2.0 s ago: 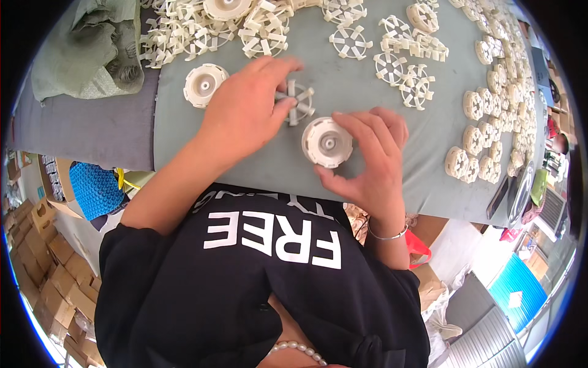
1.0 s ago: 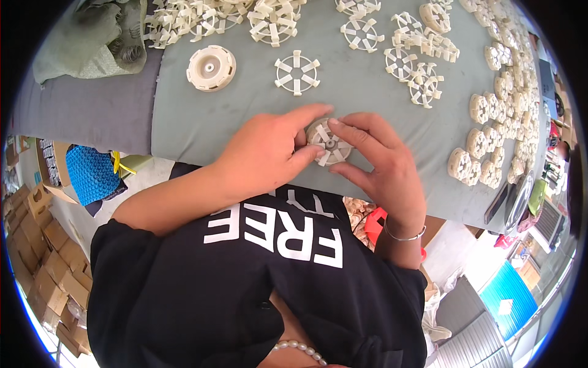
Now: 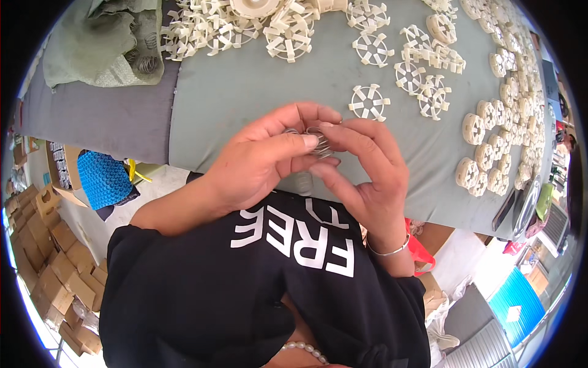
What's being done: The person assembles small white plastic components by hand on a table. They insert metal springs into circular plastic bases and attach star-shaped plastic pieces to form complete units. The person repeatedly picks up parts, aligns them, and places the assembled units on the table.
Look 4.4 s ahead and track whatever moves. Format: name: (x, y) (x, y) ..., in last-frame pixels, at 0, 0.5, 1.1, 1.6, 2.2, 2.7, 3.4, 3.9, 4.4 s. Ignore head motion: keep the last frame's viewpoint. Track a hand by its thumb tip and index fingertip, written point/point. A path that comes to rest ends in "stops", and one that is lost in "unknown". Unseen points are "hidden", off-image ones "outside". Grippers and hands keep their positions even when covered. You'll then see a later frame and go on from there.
round white plastic base: (228, 81) (228, 81) (228, 81) (228, 81) (328, 135) (327, 134) hidden hidden hidden
round white plastic base: hidden hidden hidden hidden hidden hidden outside (242, 10) (284, 128)
round white plastic base: hidden hidden hidden hidden hidden hidden hidden (361, 8) (332, 159)
round white plastic base: hidden hidden hidden hidden hidden hidden hidden outside (347, 137)
white star-shaped plastic piece: (368, 103) (368, 103) (368, 103) (368, 103) (372, 142) (324, 135) hidden hidden hidden
bunch of metal springs: (311, 142) (291, 130) (261, 132) (239, 134) (269, 135) (289, 136) (252, 75) (224, 31) (250, 117)
metal coil spring: (322, 144) (367, 106) (349, 112) (318, 129) (328, 135) hidden hidden hidden hidden
left hand: (310, 137)/(336, 118) (292, 124)/(301, 118) (337, 208)/(346, 203) (240, 129)/(263, 113) (324, 158)/(336, 107) (319, 150)/(320, 104) (285, 19)/outside (257, 28)/(236, 5) (281, 133)/(268, 118)
right hand: (322, 166)/(327, 133) (363, 121)/(377, 91) (342, 126)/(353, 117) (354, 127)/(374, 92) (384, 149)/(400, 120) (344, 160)/(337, 116) (374, 40)/(385, 10) (378, 17)/outside (349, 159)/(362, 131)

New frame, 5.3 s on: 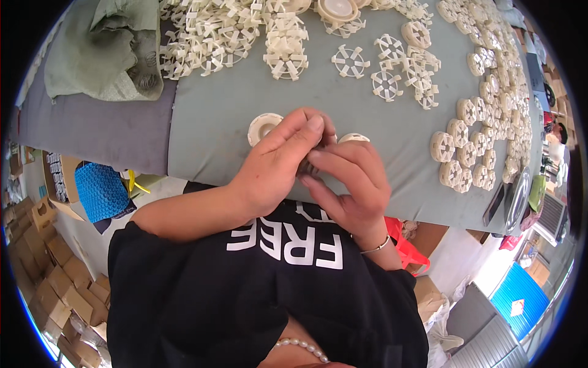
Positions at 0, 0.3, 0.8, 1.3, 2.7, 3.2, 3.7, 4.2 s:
round white plastic base: (318, 150) (319, 144) (319, 144) (319, 143) (312, 112) (312, 112) (319, 141) (328, 141)
round white plastic base: (354, 140) (354, 140) (354, 140) (354, 140) (360, 154) (424, 135) (443, 115) (444, 117)
white star-shaped plastic piece: (350, 62) (350, 62) (350, 62) (349, 61) (360, 154) (424, 135) (443, 115) (445, 117)
bunch of metal springs: (310, 164) (288, 141) (293, 171) hidden hidden hidden hidden hidden
metal coil spring: hidden hidden (319, 169) (319, 143) (319, 143) (319, 142) (319, 141) (328, 141)
left hand: (313, 117)/(329, 130) (293, 140)/(313, 119) (310, 181)/(328, 121) (311, 174)/(327, 115) (348, 163)/(360, 123) (327, 160)/(343, 111) (314, 166)/(331, 116) (321, 171)/(336, 119)
right hand: (309, 181)/(318, 159) (358, 170)/(373, 157) (322, 186)/(330, 159) (354, 72)/(353, 53) (356, 176)/(370, 144) (422, 157)/(440, 134) (429, 111)/(435, 109) (408, 127)/(401, 128)

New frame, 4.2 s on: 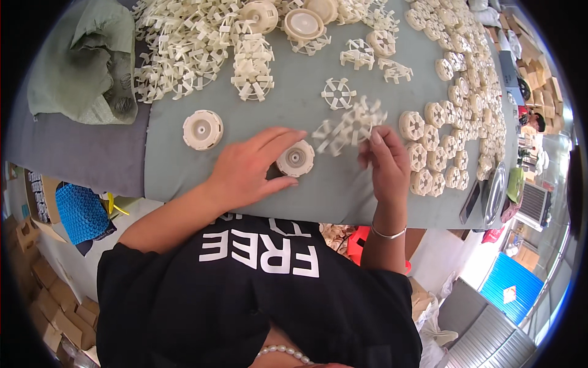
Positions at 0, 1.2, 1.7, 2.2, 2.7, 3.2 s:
round white plastic base: (202, 130) (202, 130) (202, 130) (202, 130) (231, 142) (281, 164)
round white plastic base: (295, 157) (291, 166) (291, 166) (290, 164) (399, 165) (399, 165)
white star-shaped plastic piece: (336, 135) (340, 146) (296, 167) (290, 164) (401, 165) (401, 165)
white star-shaped plastic piece: (355, 124) (350, 131) (340, 139) (340, 139) (327, 133) (338, 155)
left hand: (291, 186)/(302, 135) (281, 191)/(293, 142) (282, 186)/(281, 144) (281, 175)/(285, 144) (234, 167)/(229, 119) (276, 173)/(283, 133)
right hand: (373, 137)/(367, 139) (350, 150)/(358, 115) (310, 185)/(293, 154) (301, 188)/(292, 152) (324, 154)/(334, 129) (334, 164)/(351, 143)

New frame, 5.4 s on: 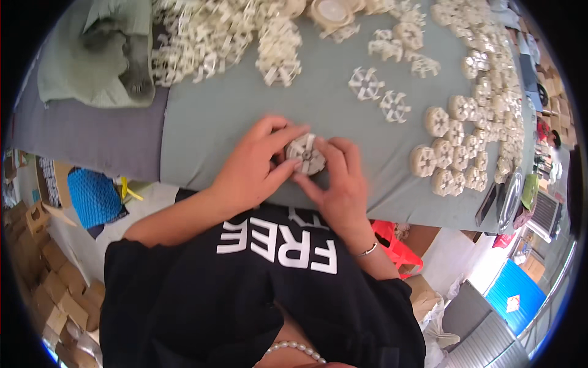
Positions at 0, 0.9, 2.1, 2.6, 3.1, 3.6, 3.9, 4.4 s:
round white plastic base: (306, 155) (328, 86) (457, 129) stops
round white plastic base: hidden hidden (316, 124) (313, 122) (314, 126) (267, 111) stops
white star-shaped plastic piece: (306, 155) (330, 78) hidden hidden hidden hidden hidden hidden
bunch of metal springs: hidden hidden hidden hidden (157, 95) (243, 121) (311, 149) (286, 189)
left hand: (295, 163)/(305, 130) (274, 15)/outside (206, 120)/(210, 111) (166, 92)/(159, 80) (167, 97)/(164, 85) (239, 119)/(244, 97) (327, 170)/(326, 141) (309, 159)/(319, 178)
right hand: (302, 172)/(320, 141) (318, 91)/(321, 69) (356, 152)/(359, 136) (323, 147)/(323, 133) (322, 151)/(322, 123) (318, 176)/(320, 150) (313, 182)/(320, 169) (316, 177)/(323, 156)

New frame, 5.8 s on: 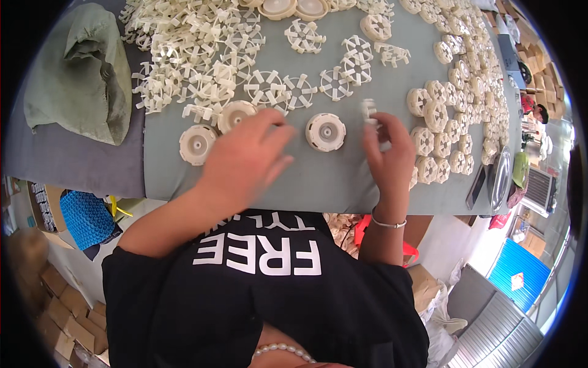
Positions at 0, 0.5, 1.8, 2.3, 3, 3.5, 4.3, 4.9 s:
round white plastic base: (325, 132) (316, 163) (307, 168) hidden hidden hidden hidden hidden
round white plastic base: (237, 118) (237, 118) (237, 118) (237, 118) (237, 118) (237, 118) (267, 163) (267, 163)
white star-shaped plastic piece: (370, 115) (369, 150) (308, 167) hidden hidden hidden hidden hidden
white star-shaped plastic piece: hidden hidden hidden hidden hidden hidden (313, 88) (307, 153)
bunch of metal springs: hidden hidden hidden (259, 179) (236, 203) (226, 175) hidden hidden
metal coil spring: hidden hidden hidden hidden (293, 161) (283, 157) (267, 163) (267, 162)
left hand: (285, 161)/(295, 129) (306, 185)/(323, 142) (298, 180)/(307, 144) (245, 117)/(282, 127) (237, 182)/(243, 185) (229, 171)/(233, 159) (268, 185)/(273, 139) (264, 180)/(263, 140)
right hand: (367, 129)/(372, 118) (361, 162)/(376, 135) (299, 191)/(319, 153) (290, 187)/(288, 157) (281, 172)/(279, 155) (278, 177)/(278, 155) (304, 119)/(305, 76) (298, 177)/(305, 134)

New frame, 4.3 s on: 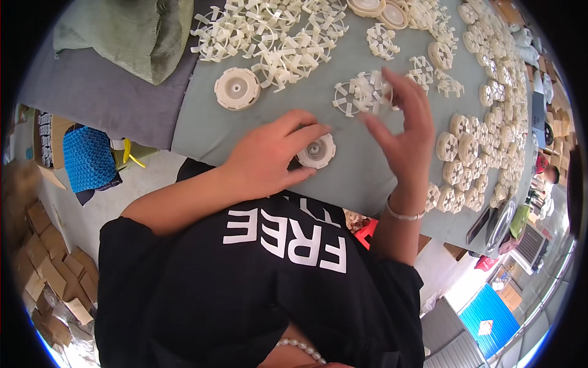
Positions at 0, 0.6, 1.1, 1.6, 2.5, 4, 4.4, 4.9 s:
round white plastic base: (315, 149) (315, 148) (314, 145) (433, 144) stops
round white plastic base: (237, 88) (237, 88) (237, 88) (237, 88) (271, 121) (327, 166) stops
white star-shaped plastic piece: (377, 92) (353, 151) (315, 145) (434, 144) stops
white star-shaped plastic piece: hidden (353, 98) (353, 98) (353, 98) (353, 98) (391, 155) (397, 152) (329, 164)
white star-shaped plastic piece: hidden (371, 88) (371, 88) (371, 88) (371, 88) (392, 134) (392, 128) (392, 128)
bunch of metal springs: hidden hidden (280, 151) (307, 153) hidden hidden hidden hidden
metal coil spring: hidden hidden hidden hidden (352, 150) (327, 166) (328, 163) hidden
left hand: (307, 171)/(329, 127) (307, 165)/(318, 125) (303, 157)/(316, 123) (306, 159)/(330, 135) (265, 143)/(264, 97) (312, 188)/(335, 149) (312, 185)/(331, 143) (313, 174)/(326, 139)
right hand: (364, 119)/(381, 80) (341, 172)/(363, 133) (316, 171)/(324, 132) (314, 178)/(327, 153) (346, 160)/(353, 152) (379, 167)/(393, 141) (388, 168)/(412, 141) (322, 189)/(339, 150)

